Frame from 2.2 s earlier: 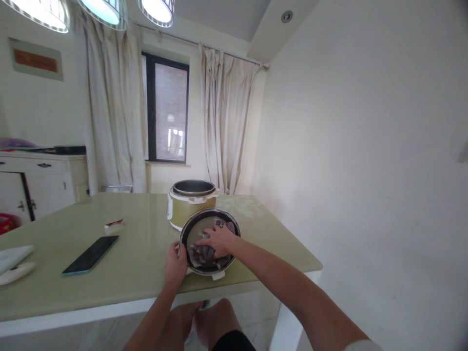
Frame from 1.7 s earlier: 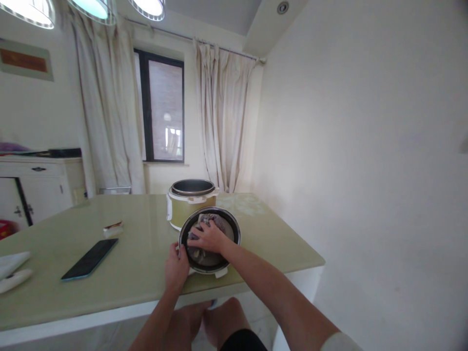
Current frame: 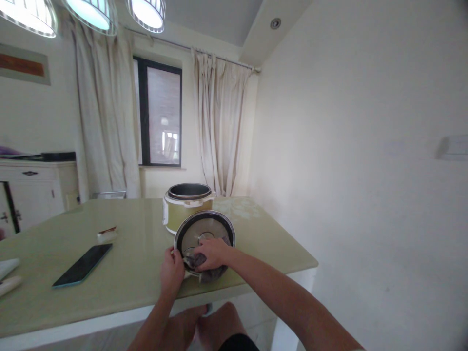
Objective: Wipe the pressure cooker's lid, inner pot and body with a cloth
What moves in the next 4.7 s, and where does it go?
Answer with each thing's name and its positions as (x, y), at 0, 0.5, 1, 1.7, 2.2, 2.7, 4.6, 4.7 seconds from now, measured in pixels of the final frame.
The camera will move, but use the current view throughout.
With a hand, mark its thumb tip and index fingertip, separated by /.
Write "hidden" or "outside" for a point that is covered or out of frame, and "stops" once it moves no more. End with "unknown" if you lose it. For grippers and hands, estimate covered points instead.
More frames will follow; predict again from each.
round pressure cooker lid: (205, 244) (205, 244) (206, 249) (207, 253) (205, 252) (208, 256) (217, 247) (215, 247)
gray-purple cloth: (205, 264) (222, 246) (195, 224) (207, 268) (203, 231) (202, 267) (213, 234) (210, 238)
left hand: (176, 249)/(177, 248) (175, 249)/(177, 248) (175, 251)/(177, 249) (173, 254)/(176, 256) (174, 256)/(176, 255) (173, 259)/(175, 259) (202, 235)/(209, 228) (201, 240)/(204, 233)
right hand: (194, 272)/(195, 257) (216, 248)/(210, 246) (192, 235)/(190, 237) (206, 276)/(202, 263) (198, 229)/(196, 224) (201, 278)/(198, 265) (240, 240)/(245, 230) (239, 239)/(244, 229)

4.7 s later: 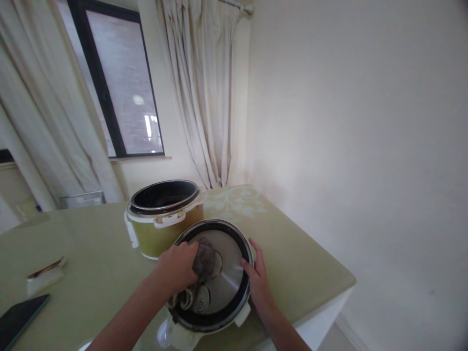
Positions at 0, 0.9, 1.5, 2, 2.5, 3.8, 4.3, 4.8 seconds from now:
round pressure cooker lid: (211, 276) (212, 271) (216, 274) (219, 263) (219, 265) (222, 259) (222, 262) (221, 265)
gray-purple cloth: (202, 263) (214, 244) (239, 290) (224, 239) hidden (218, 247) (220, 271) (244, 262)
left hand: (189, 271)/(194, 255) (202, 249)/(214, 230) (236, 301)/(238, 273) (214, 240)/(225, 226) unknown
right hand: (245, 259)/(249, 240) (252, 255)/(250, 243) (256, 254)/(252, 244) (254, 254)/(255, 241) (255, 255)/(256, 241) (257, 256)/(260, 241) unknown

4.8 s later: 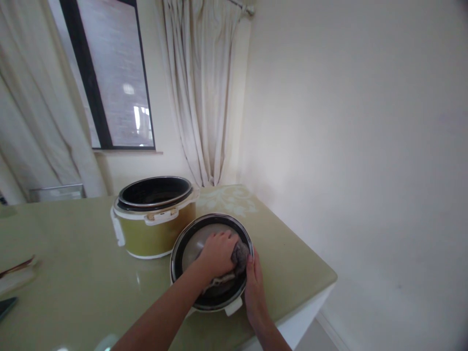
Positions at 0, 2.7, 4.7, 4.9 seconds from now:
round pressure cooker lid: (212, 263) (235, 199) stops
gray-purple cloth: (235, 260) (183, 258) hidden (259, 220)
black inner pot: (155, 193) (155, 193) (212, 251) (217, 266)
left hand: (231, 260)/(235, 245) (177, 265)/(179, 247) (217, 270)/(204, 271) (229, 301)/(215, 300)
right hand: (250, 257)/(249, 244) (251, 209)/(256, 206) unknown

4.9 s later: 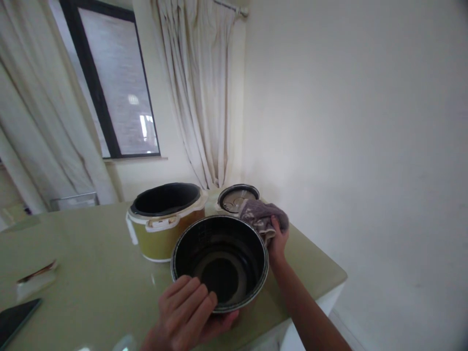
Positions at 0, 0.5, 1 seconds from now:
gray-purple cloth: (262, 219) (223, 274) (230, 287)
black inner pot: (219, 265) (227, 273) (221, 271)
left hand: (232, 300)/(217, 299) (234, 312)/(220, 311) (230, 306)/(213, 316)
right hand: (272, 215)/(275, 213) (229, 288)/(221, 257) (207, 300)/(199, 292)

